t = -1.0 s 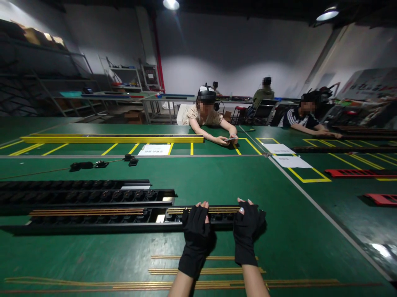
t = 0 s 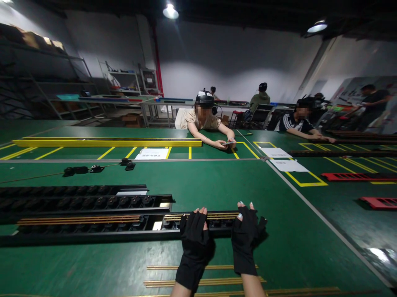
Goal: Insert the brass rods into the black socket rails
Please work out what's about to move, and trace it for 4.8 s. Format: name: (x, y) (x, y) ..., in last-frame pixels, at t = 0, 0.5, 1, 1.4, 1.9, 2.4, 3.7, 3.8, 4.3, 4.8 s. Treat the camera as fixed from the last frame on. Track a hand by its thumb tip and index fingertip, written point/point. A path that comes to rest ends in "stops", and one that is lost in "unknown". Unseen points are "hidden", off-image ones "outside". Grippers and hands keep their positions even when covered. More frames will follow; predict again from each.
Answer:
left hand: (201, 223)/(206, 210) (200, 222)/(206, 210) (204, 223)/(206, 210) (205, 222)/(206, 211) (187, 222)/(189, 208) (177, 221)/(181, 209) (192, 222)/(195, 209) (195, 224)/(199, 209) (203, 226)/(208, 210) (206, 224)/(209, 211)
right hand: (238, 217)/(237, 206) (225, 218)/(220, 207) (214, 221)/(209, 208) stops

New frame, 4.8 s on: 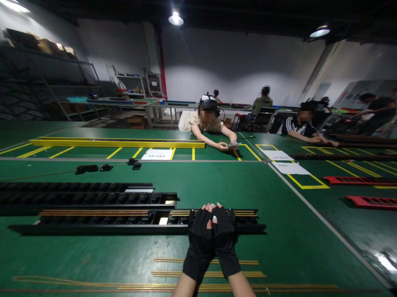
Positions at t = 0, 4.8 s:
bunch of short brass rods: (214, 213) (100, 220)
left hand: (211, 220)/(214, 208) (146, 284)/(149, 261)
right hand: (217, 219)/(213, 208) (270, 280)/(266, 254)

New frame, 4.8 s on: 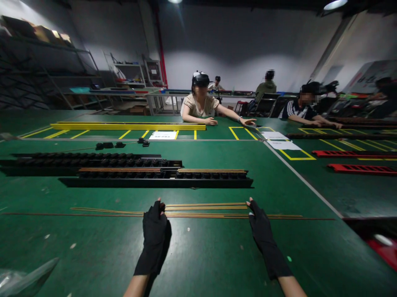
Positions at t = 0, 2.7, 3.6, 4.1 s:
black socket rail: (96, 165) (83, 166) (133, 170) hidden
right hand: (251, 213)/(250, 199) (175, 170)/(175, 165) (230, 175)/(231, 177) unknown

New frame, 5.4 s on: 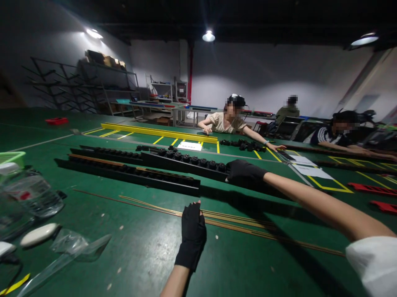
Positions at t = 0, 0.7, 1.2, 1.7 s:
black socket rail: (210, 169) (216, 204) (217, 206) (215, 202)
left hand: (199, 213)/(200, 204) (183, 206)/(173, 198) (185, 207)/(178, 198) (184, 210)/(179, 199)
right hand: (226, 181)/(230, 174) (221, 214)/(223, 205) (218, 212)/(220, 201) (353, 236)/(350, 226)

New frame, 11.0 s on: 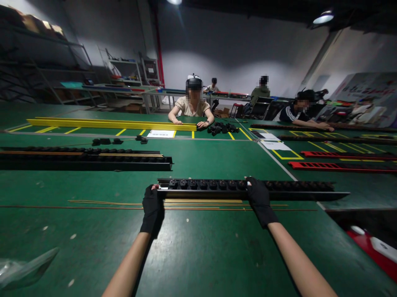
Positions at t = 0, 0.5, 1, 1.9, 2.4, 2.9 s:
left hand: (153, 189)/(158, 187) (153, 199)/(153, 196) unknown
right hand: (249, 183)/(246, 179) (252, 201)/(250, 197) (246, 205)/(243, 202) (249, 204)/(245, 197) (247, 204)/(244, 198) (247, 206)/(244, 198)

